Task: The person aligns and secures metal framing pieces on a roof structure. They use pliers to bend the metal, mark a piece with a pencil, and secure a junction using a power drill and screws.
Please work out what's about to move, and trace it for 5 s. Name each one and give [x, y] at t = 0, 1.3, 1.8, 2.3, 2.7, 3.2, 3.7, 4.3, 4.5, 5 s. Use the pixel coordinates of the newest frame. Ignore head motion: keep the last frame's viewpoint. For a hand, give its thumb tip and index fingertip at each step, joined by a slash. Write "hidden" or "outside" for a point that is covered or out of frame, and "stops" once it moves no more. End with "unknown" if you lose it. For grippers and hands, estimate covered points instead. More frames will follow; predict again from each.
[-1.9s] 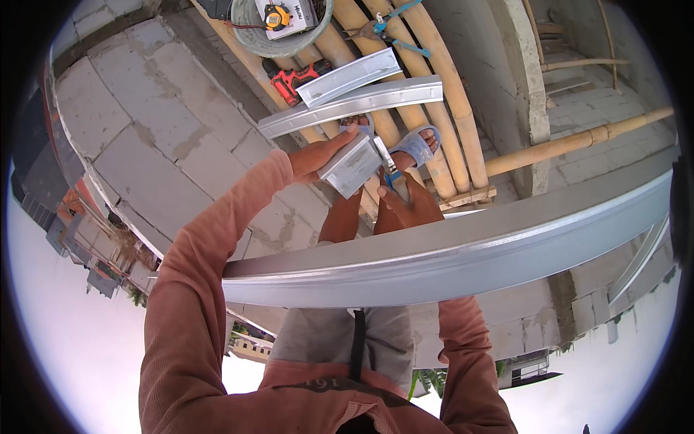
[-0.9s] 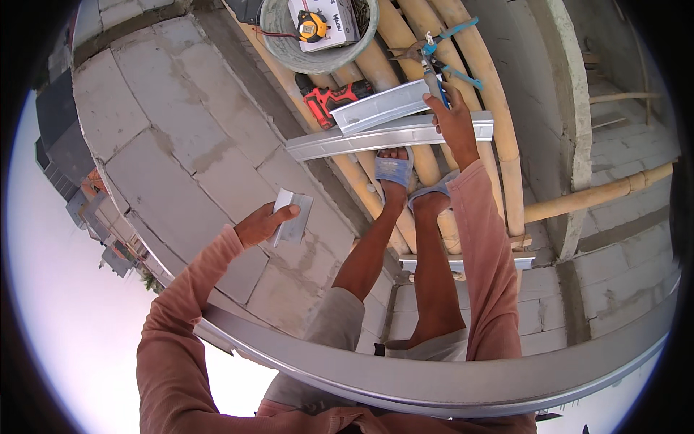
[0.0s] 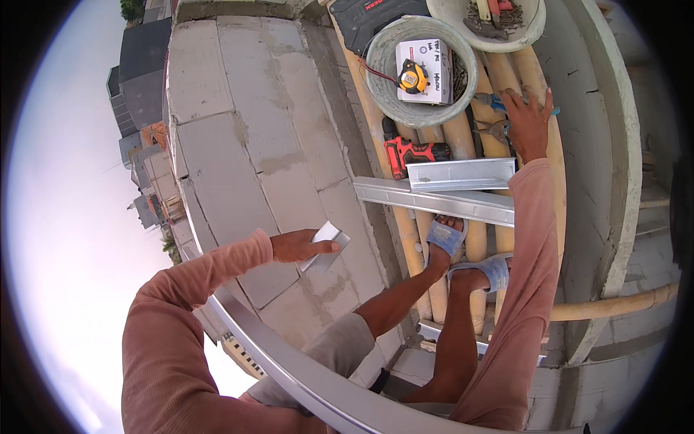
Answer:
short silver metal channel piece: [325, 246] outside outside outside [470, 415] [552, 377] [578, 372] [536, 382] [528, 379] [540, 371]
blue-handled pliers: [493, 102] [512, 102] [512, 102] [512, 102] [512, 102] [512, 102] hidden hidden hidden hidden
left hand: [339, 249]/[335, 249] [205, 393]/[411, 391] outside [235, 286]/[263, 285] [247, 292]/[276, 269] [264, 302]/[299, 277] [337, 341]/[374, 304] [269, 287]/[285, 302] [272, 283]/[291, 302] [273, 283]/[293, 303]
right hand: [519, 117]/[504, 94] outside outside outside [420, 430]/[526, 387] [503, 409]/[594, 334] [537, 403]/[609, 326] [496, 405]/[577, 333] [490, 407]/[575, 334] [495, 397]/[587, 311]

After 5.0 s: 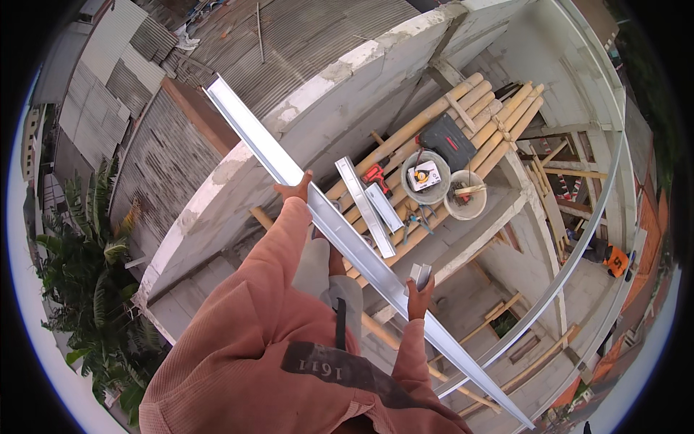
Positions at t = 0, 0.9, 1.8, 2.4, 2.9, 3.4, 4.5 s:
short silver metal channel piece: [419, 278] [319, 191] [263, 180] [224, 98] [221, 106] [218, 113] [218, 117]
black marker with white cap: hidden hidden hidden hidden [366, 129] [300, 115] [278, 114]
left hand: [311, 172]/[280, 182] [339, 214]/[317, 220] [265, 178]/[263, 171] [227, 104]/[229, 91] [222, 111]/[227, 91] [227, 110]/[220, 94] [228, 110]/[219, 90]
right hand: [408, 278]/[431, 271] [306, 209]/[330, 176] [256, 202]/[279, 160] [320, 364]/[365, 349] [347, 135]/[361, 118] [285, 136]/[293, 131] [260, 115]/[263, 114]

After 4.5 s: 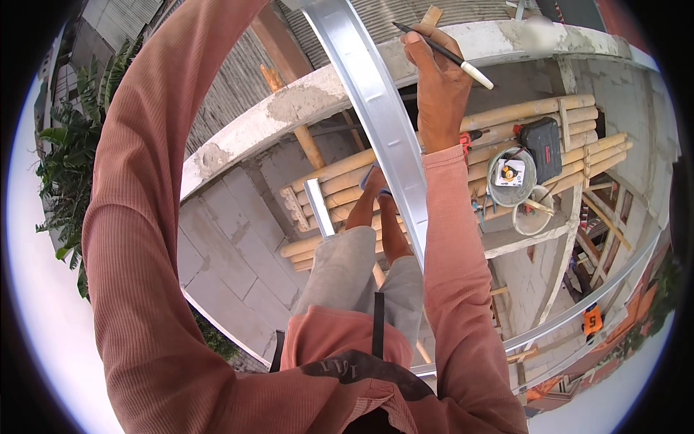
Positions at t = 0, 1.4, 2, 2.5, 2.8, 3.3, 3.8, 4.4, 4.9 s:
short silver metal channel piece: [298, 3] hidden hidden hidden outside outside [365, 94] [404, 91] [342, 26]
black marker with white cap: [445, 53] [371, 7] [333, 17] [402, 28] [599, 169] hidden hidden hidden hidden
left hand: outside [316, 1]/outside outside outside outside outside [325, 70]/[369, 62] [375, 103]/[361, 96] [392, 107]/[391, 103]
right hand: [411, 38]/[409, 35] [335, 9]/[336, 6] [314, 17]/[316, 3] [366, 21]/[377, 9] [579, 141]/[593, 101] unknown

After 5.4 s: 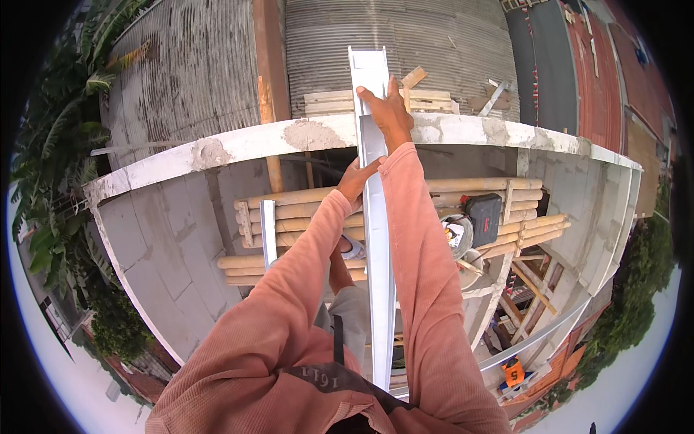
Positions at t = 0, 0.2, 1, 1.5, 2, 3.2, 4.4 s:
short silver metal channel piece: [370, 85] [370, 83] [369, 75] [367, 77] [365, 70] [403, 96] hidden
left hand: [380, 159]/[380, 157] [380, 162]/[379, 158] [377, 166]/[380, 156] [379, 166]/[382, 159] [375, 165]/[381, 160] [348, 142]/[358, 152] [280, 229]/[268, 218]
right hand: [355, 90]/[395, 82] [345, 90]/[399, 83] [343, 88]/[400, 76] [347, 91]/[392, 83] [344, 87]/[396, 76] [372, 118]/[428, 109] [441, 226]/[452, 229]

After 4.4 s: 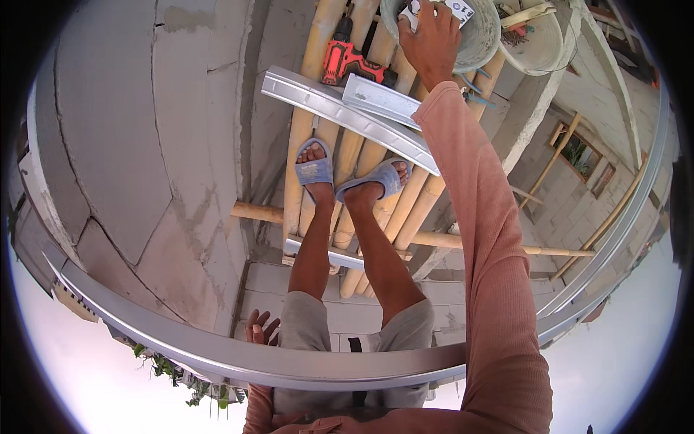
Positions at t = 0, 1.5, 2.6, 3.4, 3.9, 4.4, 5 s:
yellow tape measure: [425, 11] [507, 24] hidden hidden [481, 27] stops
white cardboard screw box: [447, 13] [447, 13] [447, 13] [447, 13] [447, 13] [397, 15] [415, 15]
grey plastic bucket: [450, 27] [450, 27] [443, 28] [410, 19] stops
left hand: [251, 325]/[252, 310] [260, 318]/[261, 305] [260, 318]/[262, 305] [262, 313]/[262, 301] [265, 316]/[265, 304] stops
right hand: [406, 23]/[421, 5] [485, 27]/[510, 20] [448, 52]/[451, 55] [504, 54]/[517, 40] [463, 56]/[474, 44] outside [406, 9]/[410, 5]

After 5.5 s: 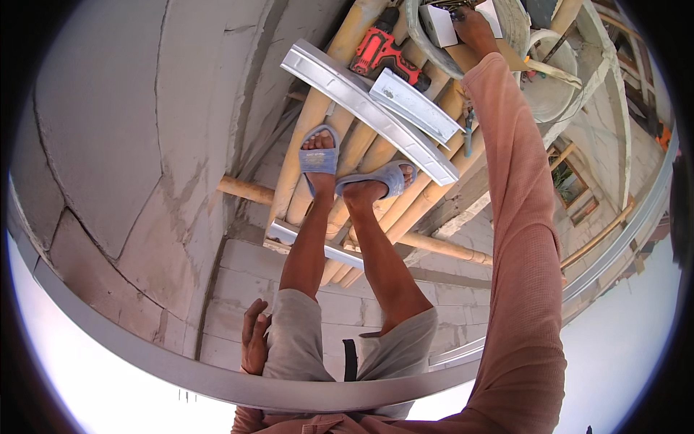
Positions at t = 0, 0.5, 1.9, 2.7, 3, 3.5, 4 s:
red and black cordless drill: [381, 52] [381, 52] hidden [384, 47] [374, 31] [369, 205] outside
handful of small dark screws: hidden [465, 15] outside hidden hidden [189, 423] hidden
left hand: [260, 315]/[261, 301] [256, 315]/[258, 301] [183, 366]/[225, 420] [188, 388]/[219, 411] [189, 387]/[221, 408] [155, 402]/[207, 402] outside
right hand: [452, 20]/[454, 14] [460, 18]/[462, 15] outside [384, 59]/[404, 41] [372, 50]/[393, 24] [388, 223]/[380, 168] outside

